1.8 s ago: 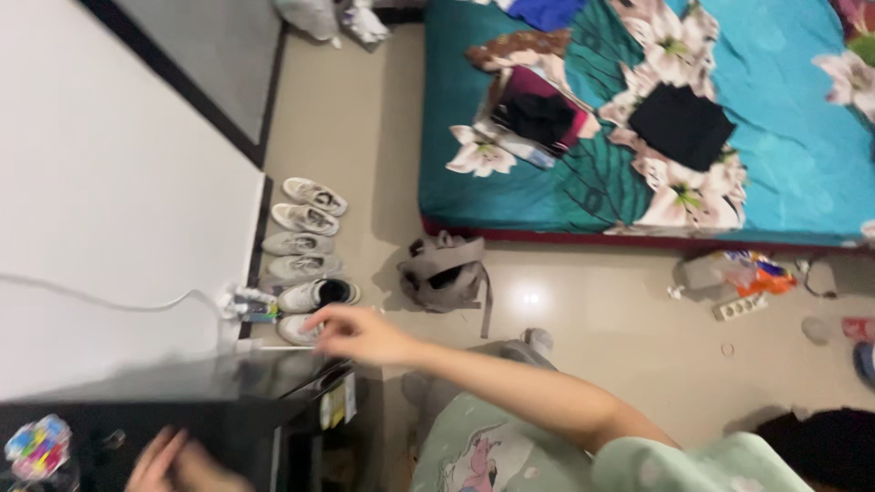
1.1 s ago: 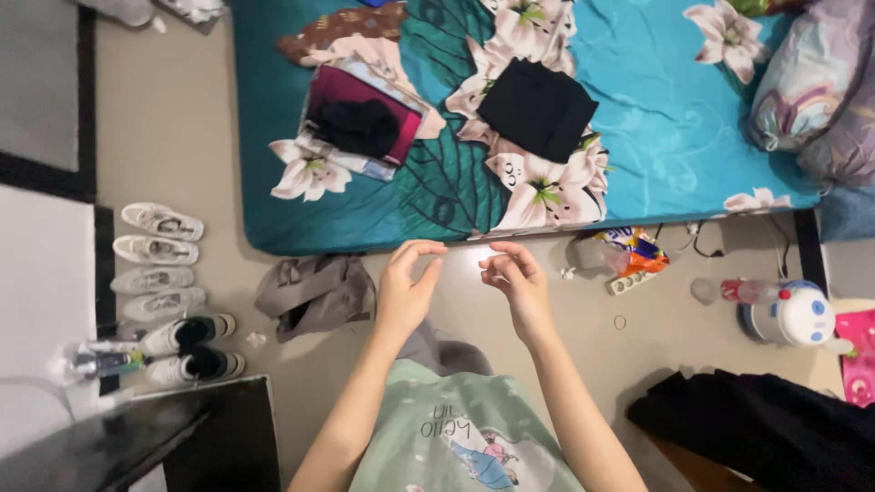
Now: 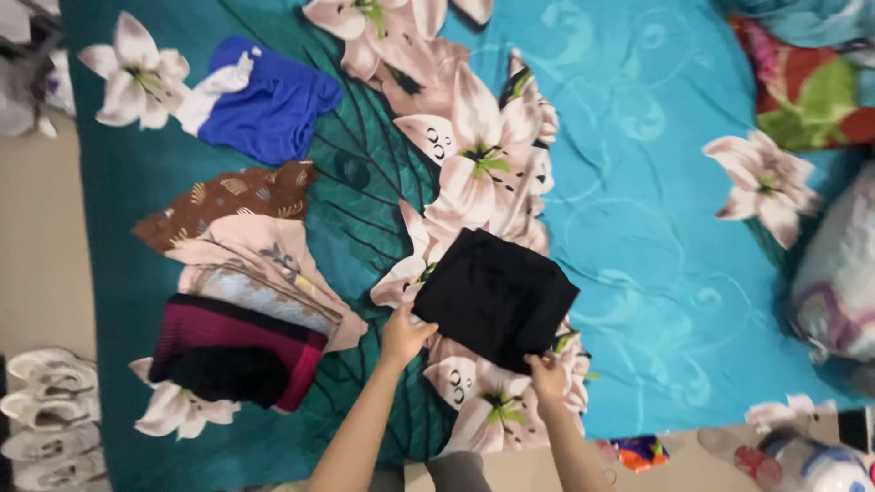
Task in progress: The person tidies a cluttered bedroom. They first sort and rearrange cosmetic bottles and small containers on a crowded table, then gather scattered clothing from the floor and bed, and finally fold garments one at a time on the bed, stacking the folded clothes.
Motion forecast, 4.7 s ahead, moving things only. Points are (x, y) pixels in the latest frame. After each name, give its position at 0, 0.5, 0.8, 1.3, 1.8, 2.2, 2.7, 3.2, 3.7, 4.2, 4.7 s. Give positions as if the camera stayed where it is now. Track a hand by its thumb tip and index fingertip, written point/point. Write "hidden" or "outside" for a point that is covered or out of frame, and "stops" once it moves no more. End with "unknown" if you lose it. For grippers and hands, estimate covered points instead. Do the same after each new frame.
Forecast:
folded black garment: (496, 298) (495, 291) (448, 197) (357, 154) stops
folded magenta cloth with black bundle: (238, 355) (238, 355) (238, 355) (238, 355) (243, 357) (234, 382) (318, 411) (471, 222) (463, 229) stops
pink floral garment with brown trim: (260, 246) (260, 246) (260, 246) (260, 246) (260, 246) (260, 246) (260, 246) (260, 246) (260, 246) (260, 290) (240, 294)
beige and blue prayer mat: (257, 291) (257, 291) (257, 291) (257, 291) (257, 291) (257, 291) (257, 291) (257, 291) (239, 339) (218, 437) (173, 442)
left hand: (434, 328)/(415, 302) (456, 299)/(450, 269) (398, 219)/(393, 187) (260, 270)/(226, 248) (225, 392)/(239, 382) (240, 400)/(234, 398) (238, 440)/(241, 415) (330, 358)/(322, 325) (312, 339)/(305, 330) outside (215, 469)/(185, 471)
right hand: (528, 353)/(536, 347) (516, 308)/(522, 292) (463, 201)/(466, 175) (385, 237)/(385, 217) (251, 354)/(261, 312) (220, 402)/(232, 354) (368, 414)/(367, 394) (473, 263)/(459, 258) (381, 341)/(383, 330) (329, 362)/(332, 334) (315, 335)/(301, 317)

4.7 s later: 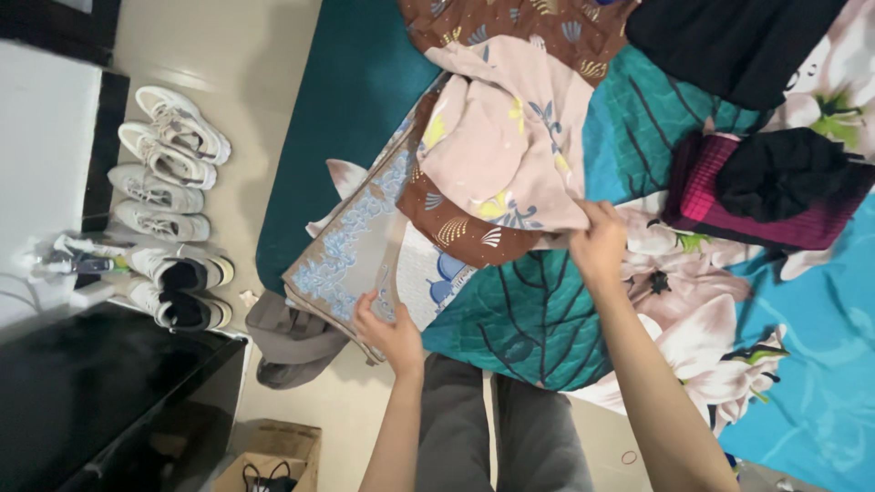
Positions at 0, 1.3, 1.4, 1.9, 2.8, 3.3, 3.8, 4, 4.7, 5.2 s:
pink floral garment with brown trim: (503, 137) (629, 250) (645, 282) (720, 381) (760, 396) (659, 309) (681, 312) (704, 313) (690, 287) (667, 274)
brown patterned garment: (458, 230) (514, 226) (515, 236) (414, 195) (416, 177) stops
beige and blue prayer mat: (366, 260) (425, 239) stops
left hand: (400, 306)/(373, 294) (476, 255)/(478, 242) (474, 260)/(479, 247) (396, 235)/(397, 215) (632, 323)/(634, 322) (592, 305)/(568, 285) (582, 316)/(565, 307) (611, 341)/(608, 328) (568, 299)/(591, 278) (552, 282)/(558, 247)
right hand: (580, 227)/(574, 199) (661, 328)/(665, 323) (680, 361)/(681, 346) (765, 461)/(744, 405) outside/(819, 459) (679, 387)/(690, 371) (691, 360)/(749, 347) (681, 312)/(714, 278) (691, 211)/(697, 206) (676, 332)/(721, 346)

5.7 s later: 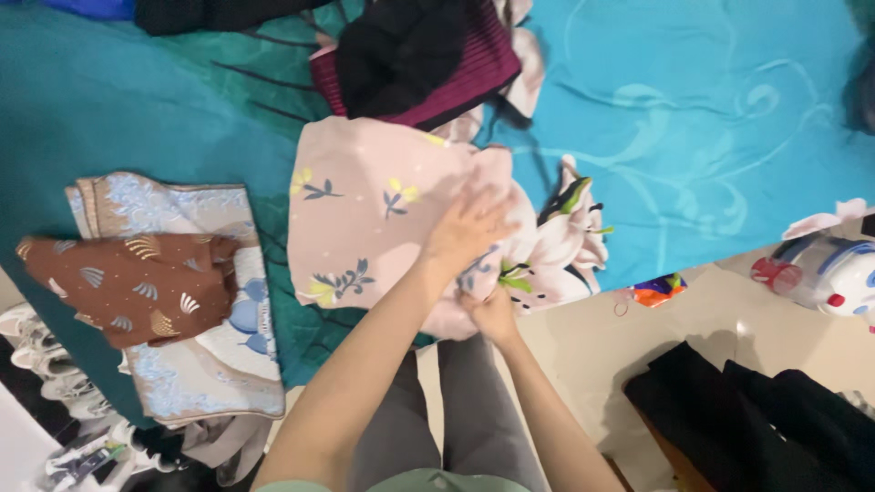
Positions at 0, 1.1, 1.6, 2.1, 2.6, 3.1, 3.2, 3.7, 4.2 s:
pink floral garment with brown trim: (396, 219) (501, 273) (476, 268) (480, 243) (449, 249) (423, 308) (389, 321) (339, 261) (290, 277)
brown patterned garment: (137, 284) (137, 284) (137, 284) (137, 284) (137, 284) (137, 284) (137, 284) (136, 282) (162, 288)
left hand: (483, 237)/(502, 222) (442, 332)/(463, 314) (430, 282)/(427, 261) (399, 227)/(390, 206) (466, 278)/(455, 271) (412, 306)/(414, 281) (377, 320)/(377, 283) (152, 290)/(120, 265) (141, 297)/(142, 283)
right hand: (462, 297)/(461, 287) (566, 360)/(551, 340) (534, 283)/(533, 258) (540, 234)/(557, 202) (486, 245)/(492, 193) (492, 288)/(489, 286) (471, 295)/(467, 292) (411, 288)/(408, 280) (352, 290)/(355, 247)

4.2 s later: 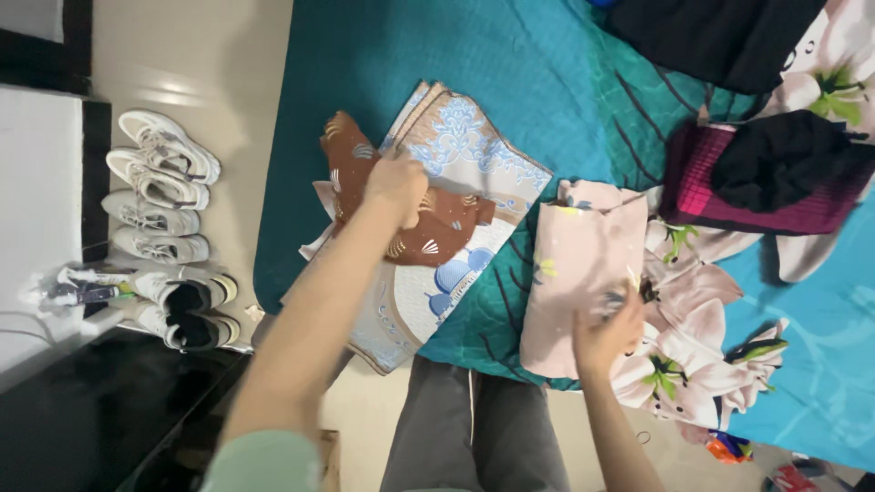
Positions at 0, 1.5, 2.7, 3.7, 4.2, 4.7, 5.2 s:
pink floral garment with brown trim: (582, 280) (632, 249) stops
brown patterned garment: (403, 205) (595, 294) (534, 282) (541, 286) (524, 296) (520, 296) (515, 296)
left hand: (408, 208)/(410, 194) (552, 314)/(546, 289) (461, 298)/(483, 267) (515, 260)/(505, 229) (446, 249)/(459, 250) (459, 262)/(443, 263) (437, 295)/(432, 289)
right hand: (576, 313)/(625, 284) (623, 346)/(630, 353) (542, 331)/(542, 319) (591, 296)/(606, 285) (614, 327)/(612, 322) (559, 315)/(560, 283) (551, 370)/(543, 355)

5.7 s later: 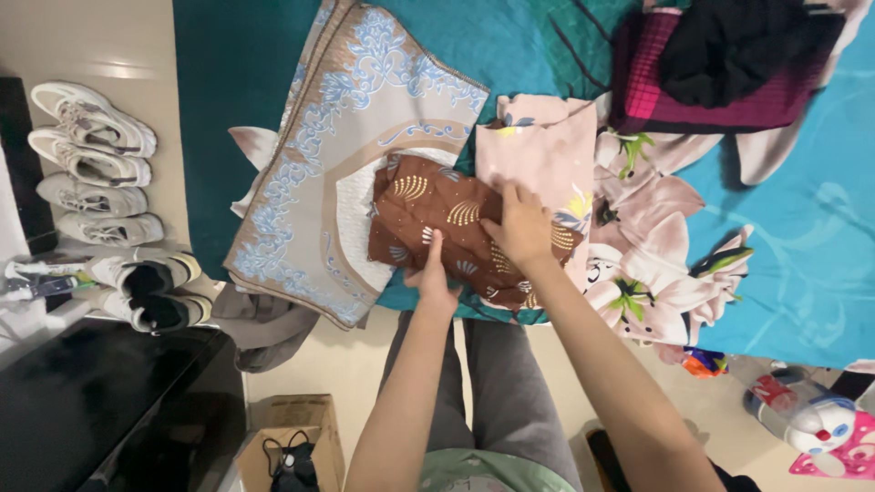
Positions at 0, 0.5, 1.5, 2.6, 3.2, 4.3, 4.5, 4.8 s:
pink floral garment with brown trim: (541, 161) (541, 161) (565, 304) (358, 75) (229, 139) (194, 214) (185, 209) (218, 184)
brown patterned garment: (465, 232) (473, 235) (556, 196) (385, 92) (290, 172) (215, 242) (203, 238) (226, 206)
beige and blue prayer mat: (350, 161) (350, 161) (350, 161) (342, 230) (314, 260) (306, 239) (293, 258) (324, 237)
left hand: (437, 235)/(411, 262) (458, 249)/(444, 231) (522, 226)/(516, 197) (320, 271)/(295, 297) (277, 307)/(294, 294) (303, 287)/(304, 278) (311, 286)/(317, 273) (279, 302)/(304, 272)
right hand: (485, 224)/(496, 181) (513, 260)/(525, 213) (597, 223)/(588, 215) (427, 109)/(422, 76) (348, 218)/(344, 162) (299, 299)/(300, 291) (292, 350)/(291, 344) (313, 311)/(301, 293)

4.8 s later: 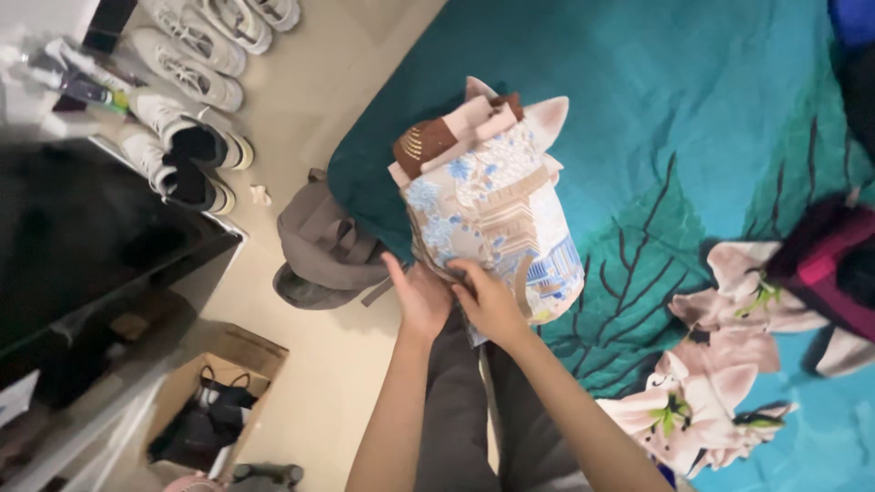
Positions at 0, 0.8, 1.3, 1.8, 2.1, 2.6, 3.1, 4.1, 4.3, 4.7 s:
folded magenta cloth with black bundle: (834, 267) (834, 267) (834, 267) (834, 267) (834, 267) (849, 278) (806, 282) (803, 21) stops
pink floral garment with brown trim: (465, 126) outside outside outside outside stops
brown patterned garment: (424, 144) outside outside hidden hidden hidden hidden hidden hidden hidden
beige and blue prayer mat: (492, 225) (654, 150) outside outside outside stops
left hand: (403, 258)/(439, 243) (606, 103)/(599, 89) outside (713, 26)/outside (813, 105)/(841, 81) (861, 246)/(849, 206) (765, 268)/(771, 236) (706, 178)/(735, 146) (647, 286)/(653, 275) (653, 391)/(667, 379)
right hand: (455, 290)/(453, 267) (629, 324)/(626, 309) (704, 200)/(705, 183) (696, 213)/(699, 193) (795, 284)/(785, 288) (816, 296)/(787, 288) (804, 308)/(814, 295) (654, 246)/(674, 224) (662, 305)/(678, 286) (672, 473)/(686, 459)

